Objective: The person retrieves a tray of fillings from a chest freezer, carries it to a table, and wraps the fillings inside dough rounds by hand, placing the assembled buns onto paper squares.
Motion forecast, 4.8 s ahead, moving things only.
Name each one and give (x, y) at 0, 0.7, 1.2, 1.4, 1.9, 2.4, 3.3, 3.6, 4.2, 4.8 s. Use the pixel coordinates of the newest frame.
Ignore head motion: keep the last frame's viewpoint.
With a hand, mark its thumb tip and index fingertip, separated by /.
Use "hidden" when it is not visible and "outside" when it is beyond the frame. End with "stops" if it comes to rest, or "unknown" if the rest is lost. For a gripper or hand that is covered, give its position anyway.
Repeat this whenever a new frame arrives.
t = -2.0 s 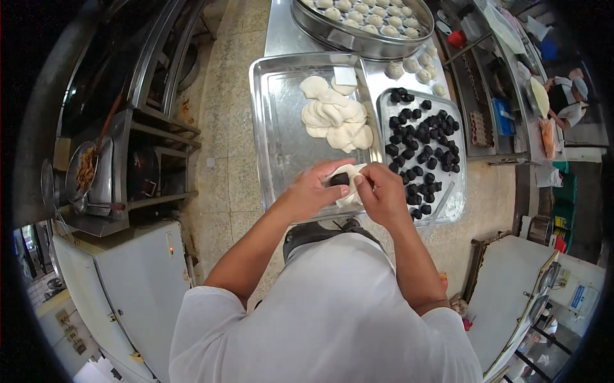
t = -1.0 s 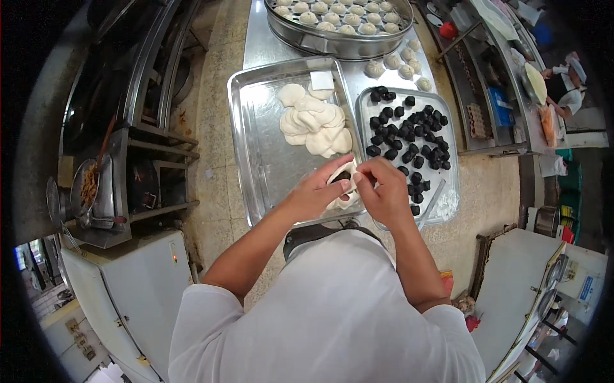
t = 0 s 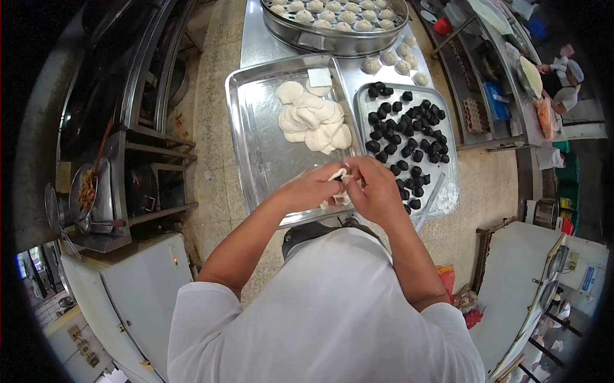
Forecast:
white filled dough bun: (339, 182) (338, 182) (338, 181) (340, 182) (336, 182) (340, 184) (377, 185) (389, 185) (457, 209) (446, 186)
left hand: (342, 187)/(351, 176) (335, 151)/(347, 172) (338, 150)/(345, 170) (341, 154)/(347, 168) (332, 152)/(342, 176) (328, 154)/(349, 177) (366, 156)/(385, 174) (372, 158)/(393, 165) (318, 80)/(308, 77) (313, 85)/(301, 79)
right hand: (351, 177)/(354, 175) (348, 176)/(351, 173) (347, 177)/(350, 173) (351, 176)/(353, 172) (345, 180)/(351, 175) (349, 188)/(353, 183) (381, 196)/(389, 179) (380, 196)/(396, 173) (457, 210)/(460, 204) (445, 189)/(451, 180)

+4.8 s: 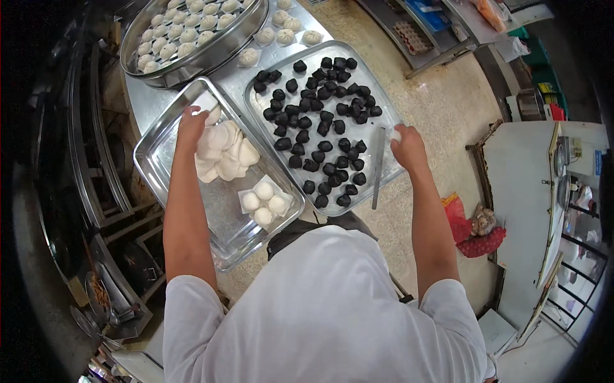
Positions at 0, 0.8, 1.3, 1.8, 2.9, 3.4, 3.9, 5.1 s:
white filled dough bun: (394, 137) (354, 153) (318, 162) (324, 171) (198, 197) (208, 207) (207, 206) hidden
white paper square: (204, 102) (194, 106) (197, 104) hidden (202, 190) (213, 204) (211, 205) (223, 221)
left hand: (206, 112)/(196, 110) (197, 115)/(193, 114) (196, 103)/(193, 102) (203, 102)/(201, 100) (212, 185)/(211, 169) (211, 202)/(204, 191) (207, 203)/(207, 192) (209, 188)/(199, 172)
right hand: (395, 140)/(398, 127) (371, 146)/(361, 137) (337, 154)/(330, 145) (341, 164)/(335, 155) (225, 191)/(216, 173) (232, 201)/(218, 187) (227, 204)/(216, 188) (239, 221)/(226, 206)

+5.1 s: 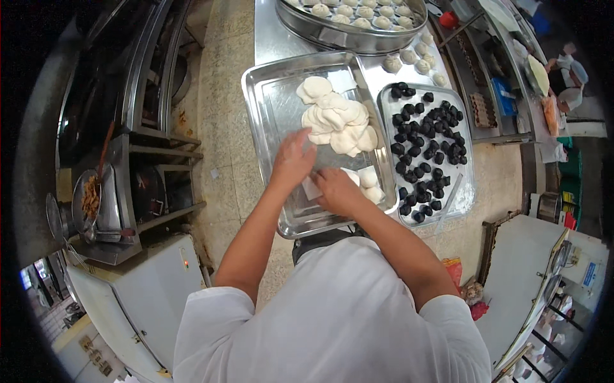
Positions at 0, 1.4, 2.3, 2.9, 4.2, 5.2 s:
white dough round: hidden (377, 152) (402, 176) (395, 188) (396, 193) (396, 197)
black filling ball: hidden (440, 181) (403, 174) (396, 187) (396, 192) (396, 194)
left hand: (312, 149)/(308, 130) (374, 144)/(375, 135) (407, 175)/(406, 160) (397, 187)/(403, 174) (388, 175)/(402, 176) (399, 206)/(402, 183)
right hand: (320, 194)/(316, 174) (442, 189)/(443, 176) (422, 198)/(425, 195) (401, 196)/(406, 180) (406, 201)/(410, 185) (409, 202)/(411, 201)

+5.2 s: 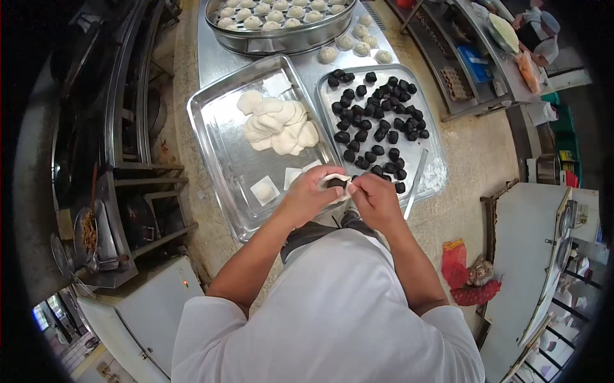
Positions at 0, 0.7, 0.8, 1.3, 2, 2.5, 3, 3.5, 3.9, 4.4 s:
white dough round: (337, 187) (331, 192) (329, 187) (334, 182) (331, 186) (328, 190) (329, 190) (333, 190) (323, 190) (312, 197)
left hand: (341, 195)/(344, 171) (329, 205)/(339, 165) (331, 194)/(336, 159) (337, 184)/(342, 172) (330, 168)/(343, 181) (319, 158)/(334, 183) (322, 157)/(332, 176) (327, 164)/(336, 179) (309, 154)/(331, 183) (304, 161)/(325, 189)
right hand: (350, 189)/(354, 188) (345, 189)/(349, 187) (344, 191)/(347, 188) (347, 180)/(349, 178) (345, 184)/(346, 181) (335, 188)/(339, 184) (337, 190)/(341, 188) (343, 189)/(347, 185) (332, 198)/(338, 191) (318, 202)/(320, 196)

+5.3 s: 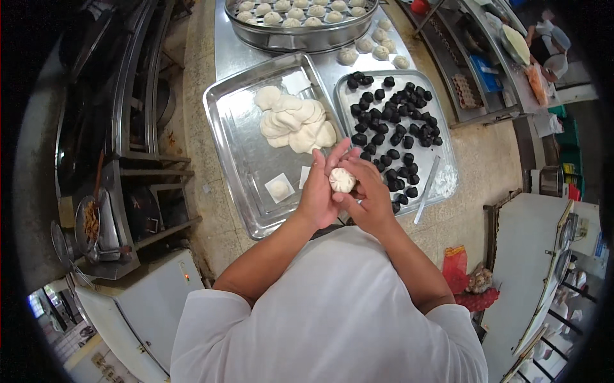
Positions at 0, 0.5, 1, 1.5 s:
white dough round: (342, 179) (418, 195) (450, 198) (441, 189)
white paper square: (296, 82) (296, 82) (291, 80) (277, 75)
left hand: (313, 149)/(349, 144) (299, 79)/(288, 74) (284, 82)/(277, 81) (274, 80)/(268, 67)
right hand: (338, 197)/(345, 165) (423, 199)/(420, 184) (447, 198)/(454, 191) (437, 192)/(445, 182)

